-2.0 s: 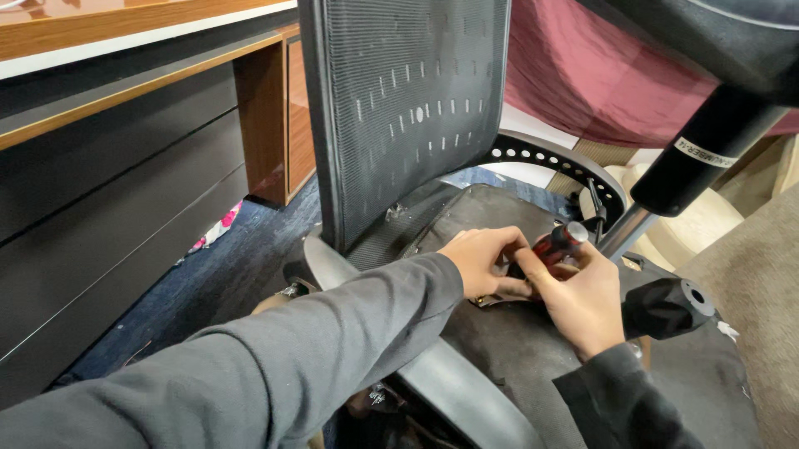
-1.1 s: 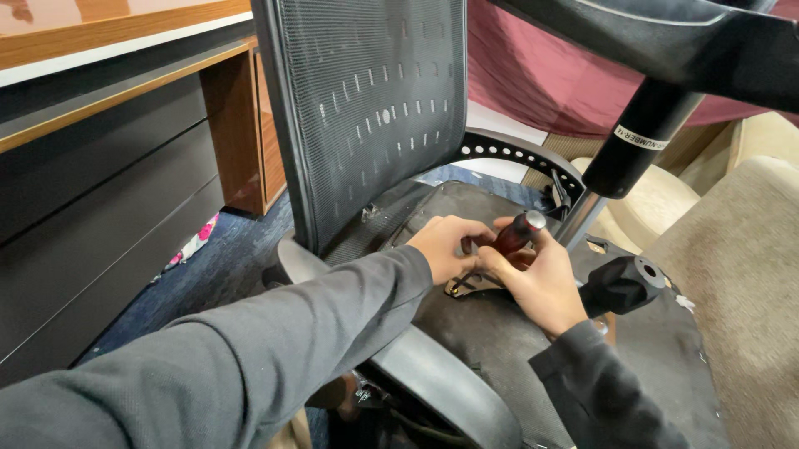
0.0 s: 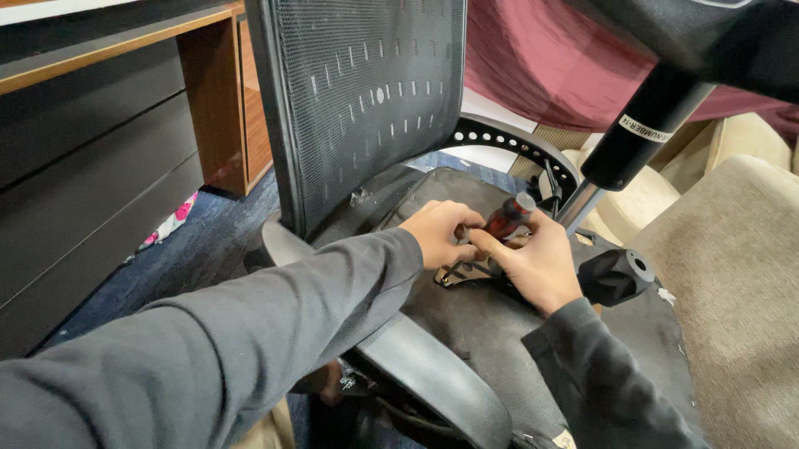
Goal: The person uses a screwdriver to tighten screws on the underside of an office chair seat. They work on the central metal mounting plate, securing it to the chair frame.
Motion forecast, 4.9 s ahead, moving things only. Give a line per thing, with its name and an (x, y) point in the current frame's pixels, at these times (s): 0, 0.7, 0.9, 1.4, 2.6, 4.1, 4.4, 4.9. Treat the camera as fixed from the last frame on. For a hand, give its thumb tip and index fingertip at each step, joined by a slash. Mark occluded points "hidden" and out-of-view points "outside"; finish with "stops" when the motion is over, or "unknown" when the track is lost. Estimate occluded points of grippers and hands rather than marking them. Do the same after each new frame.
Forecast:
left hand: (477, 258)/(480, 228) (479, 251)/(475, 220) (484, 246)/(484, 219) (481, 268)/(478, 234) (479, 263)/(478, 230) (477, 241)/(488, 223) stops
right hand: (477, 236)/(491, 221) (476, 232)/(494, 224) (484, 236)/(490, 221) (483, 238)/(496, 226) (477, 234)/(494, 218) (487, 229)/(499, 213) (484, 229)/(499, 203) (484, 225)/(503, 206)

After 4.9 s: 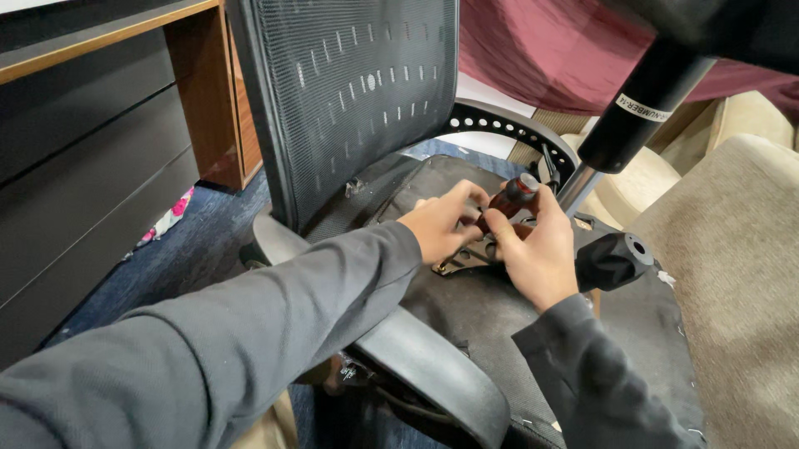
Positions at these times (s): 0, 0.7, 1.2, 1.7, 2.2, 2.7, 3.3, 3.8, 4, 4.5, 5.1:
red and black screwdriver: (498, 208) (499, 212) (499, 212) (501, 214) (506, 211) (509, 218) (506, 221) (503, 215) (505, 218) (518, 212) (494, 209)
left hand: (479, 233)/(482, 201) (475, 236)/(489, 193) (484, 250)/(474, 211) (476, 248)/(477, 222) (486, 234)/(490, 208) (495, 251)/(491, 212) (488, 243)/(493, 218) (490, 235)/(502, 209) (483, 246)/(484, 219) (489, 233)/(496, 209) (485, 227)/(496, 206)

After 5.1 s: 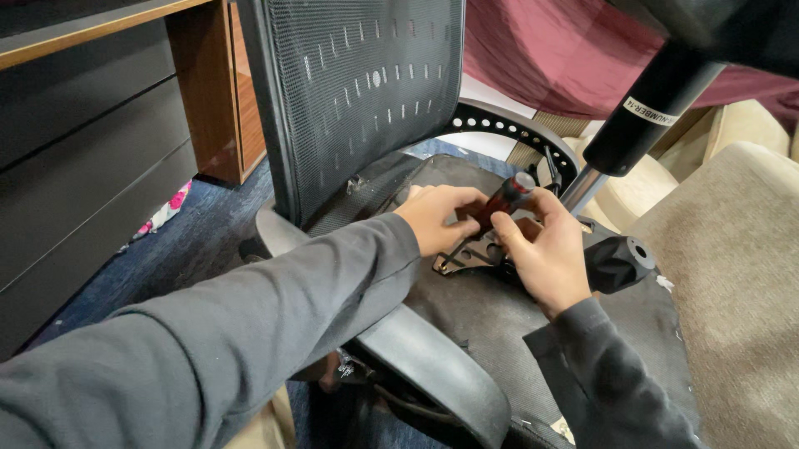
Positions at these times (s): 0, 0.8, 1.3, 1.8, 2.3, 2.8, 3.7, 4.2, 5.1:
red and black screwdriver: (493, 210) (500, 208) (503, 214) (505, 221) (513, 218) (511, 215) (510, 228) (510, 218) (499, 225)
left hand: (484, 228)/(495, 206) (484, 234)/(492, 212) (493, 253)/(493, 199) (483, 255)/(487, 221) (490, 234)/(501, 206) (493, 258)/(494, 215) (482, 261)/(484, 230) (492, 246)/(495, 203) (487, 246)/(489, 215)
right hand: (493, 217)/(501, 199) (491, 219)/(510, 190) (488, 213)/(510, 193) (484, 219)/(507, 204) (491, 219)/(506, 192) (494, 214)/(512, 188) (488, 227)/(512, 209) (493, 220)/(507, 196) (501, 220)/(519, 193)

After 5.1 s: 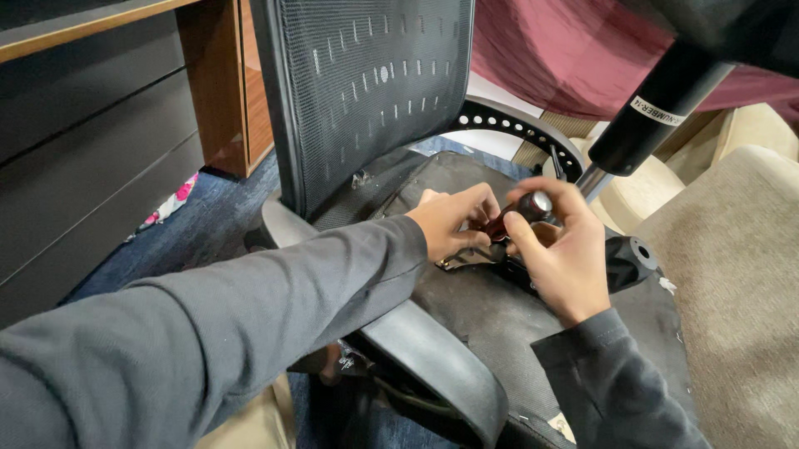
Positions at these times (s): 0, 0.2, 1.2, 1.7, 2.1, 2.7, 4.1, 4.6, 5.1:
left hand: (492, 244)/(495, 213) (485, 254)/(492, 228) (493, 236)/(508, 212) (495, 244)/(505, 212) (499, 257)/(506, 226) (486, 246)/(493, 216) (496, 260)/(500, 218) (487, 251)/(491, 220) (495, 239)/(505, 213)
right hand: (507, 218)/(526, 192) (500, 218)/(521, 199) (509, 225)/(531, 189) (508, 221)/(527, 194) (507, 227)/(535, 194) (487, 224)/(518, 186) (499, 220)/(527, 193) (492, 224)/(521, 199) (493, 225)/(519, 195)

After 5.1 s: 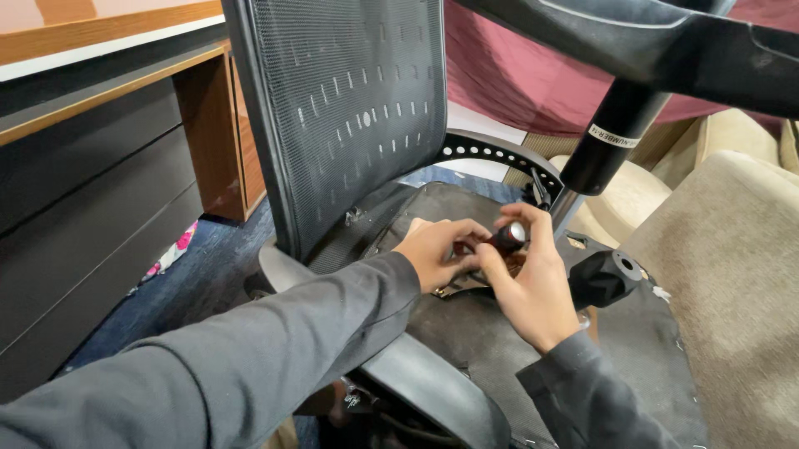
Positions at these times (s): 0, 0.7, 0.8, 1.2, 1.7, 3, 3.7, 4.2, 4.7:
left hand: (485, 262)/(492, 236) (476, 272)/(477, 242) (479, 260)/(488, 236) (480, 260)/(487, 233) (480, 272)/(487, 240) (485, 275)/(486, 242) (477, 279)/(480, 240) (474, 268)/(476, 237) (470, 249)/(475, 226)
right hand: (481, 250)/(503, 219) (477, 248)/(501, 219) (484, 250)/(501, 214) (482, 250)/(493, 220) (486, 242)/(499, 218) (478, 242)/(500, 224) (480, 243)/(496, 222) (474, 239)/(498, 210) (477, 240)/(485, 208)

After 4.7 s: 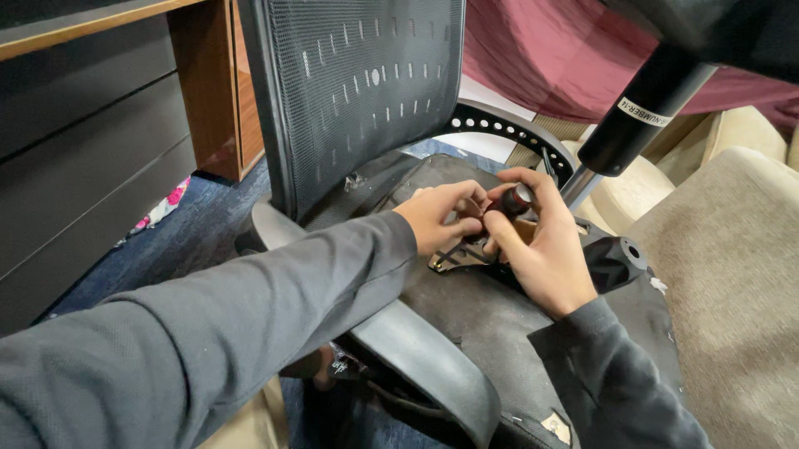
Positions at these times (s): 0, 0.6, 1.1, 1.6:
left hand: (479, 227)/(486, 204) (475, 222)/(485, 207) (480, 222)/(496, 204) (483, 249)/(485, 213)
right hand: (490, 217)/(501, 184) (489, 212)/(520, 180) (495, 212)/(525, 173) (482, 212)/(512, 187)

